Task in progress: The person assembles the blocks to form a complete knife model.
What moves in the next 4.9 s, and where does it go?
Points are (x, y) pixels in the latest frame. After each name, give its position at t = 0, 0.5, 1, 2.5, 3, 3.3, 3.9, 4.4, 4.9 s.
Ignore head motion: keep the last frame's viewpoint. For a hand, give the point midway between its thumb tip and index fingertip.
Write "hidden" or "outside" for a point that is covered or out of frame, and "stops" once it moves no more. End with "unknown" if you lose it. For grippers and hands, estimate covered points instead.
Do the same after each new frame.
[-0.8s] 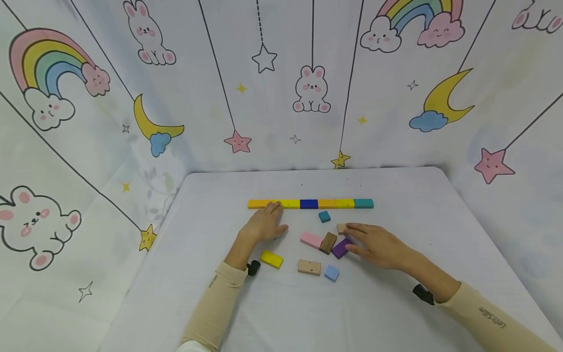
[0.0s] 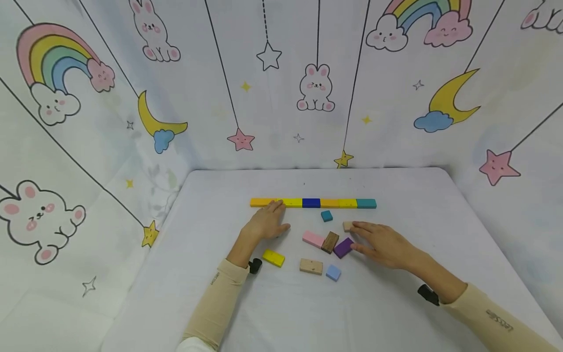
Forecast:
light wooden rectangular block: (351, 226) (356, 224) (363, 222) hidden (379, 215) (380, 214) (383, 212) stops
right hand: (354, 239) (359, 236) (365, 235) unknown

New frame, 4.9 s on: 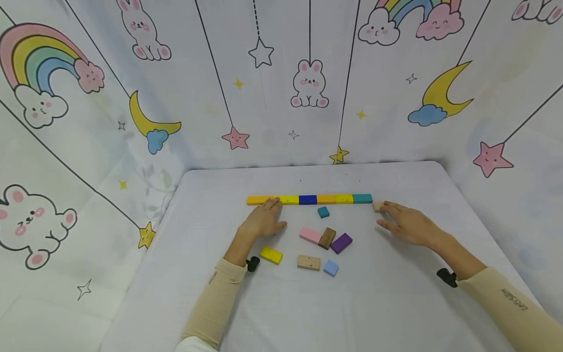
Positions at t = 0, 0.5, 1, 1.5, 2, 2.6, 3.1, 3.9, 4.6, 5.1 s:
right hand: (382, 215) (383, 214) (384, 210) (382, 208) (380, 206) (376, 207) (367, 212) (362, 212) (367, 212) (365, 217)

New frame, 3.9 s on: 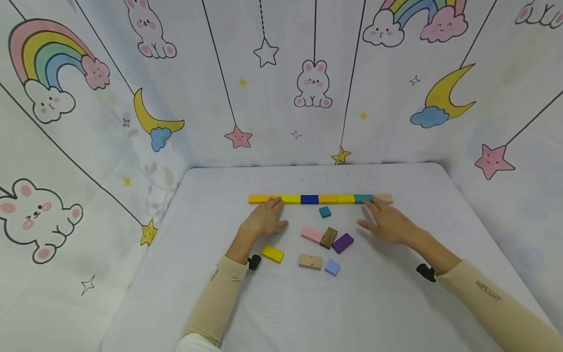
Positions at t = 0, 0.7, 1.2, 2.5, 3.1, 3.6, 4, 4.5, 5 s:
dark brown wooden block: (329, 238) (329, 238) (329, 238) (329, 238) (328, 238) (329, 234) (329, 230) (323, 228) (316, 226)
pink rectangular block: (311, 234) (311, 234) (311, 234) (311, 234) (311, 234) (311, 234) (310, 232) (304, 232) (297, 231)
right hand: (363, 212) (368, 212) (367, 217) (345, 232) (334, 242) (336, 240) (335, 236) (328, 234) (322, 234)

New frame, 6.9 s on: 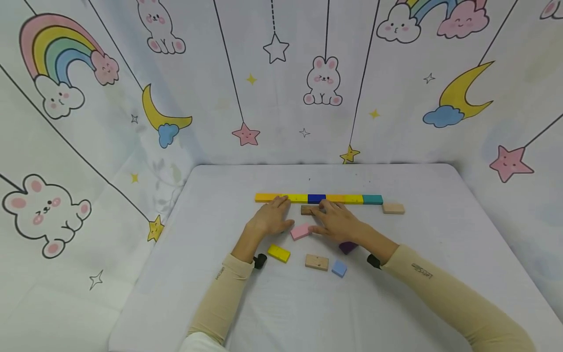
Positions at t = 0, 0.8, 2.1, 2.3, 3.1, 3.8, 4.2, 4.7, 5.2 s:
pink rectangular block: (301, 232) (301, 232) (301, 232) (301, 232) (301, 232) (299, 232) (301, 232) (308, 228) (314, 227)
right hand: (311, 220) (310, 217) (307, 216) (307, 215) (307, 213) (301, 246) (305, 245) (312, 241) (319, 240)

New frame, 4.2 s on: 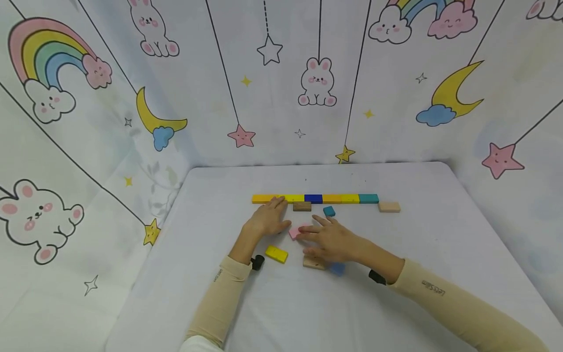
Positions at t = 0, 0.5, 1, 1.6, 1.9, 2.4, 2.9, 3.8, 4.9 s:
pink rectangular block: (297, 233) (304, 228) (310, 227) (309, 221) (312, 220) (316, 220) (323, 220) (321, 215) (320, 208)
small teal square block: (329, 211) (329, 211) (329, 211) (329, 211) (333, 212) (341, 214) hidden hidden hidden
right hand: (302, 245) (309, 241) (316, 240) (314, 232) (317, 231) (320, 231) (323, 234) (320, 228) (317, 221)

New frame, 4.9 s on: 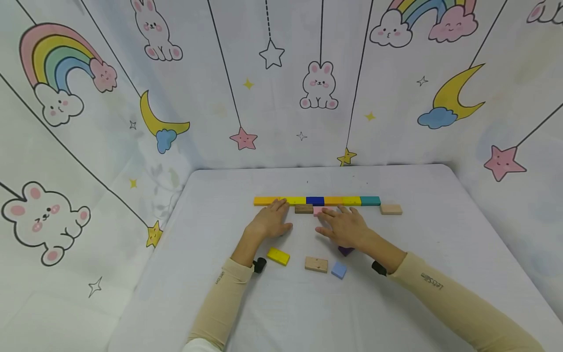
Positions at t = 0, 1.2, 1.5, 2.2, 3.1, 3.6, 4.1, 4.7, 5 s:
long teal rectangular block: (370, 200) (370, 200) (370, 200) (369, 201) (372, 204) (371, 210) (365, 212) (355, 212) (351, 211)
right hand: (319, 223) (320, 218) (327, 215) (361, 208) (364, 215) (363, 222) (360, 224) (351, 224) (347, 223)

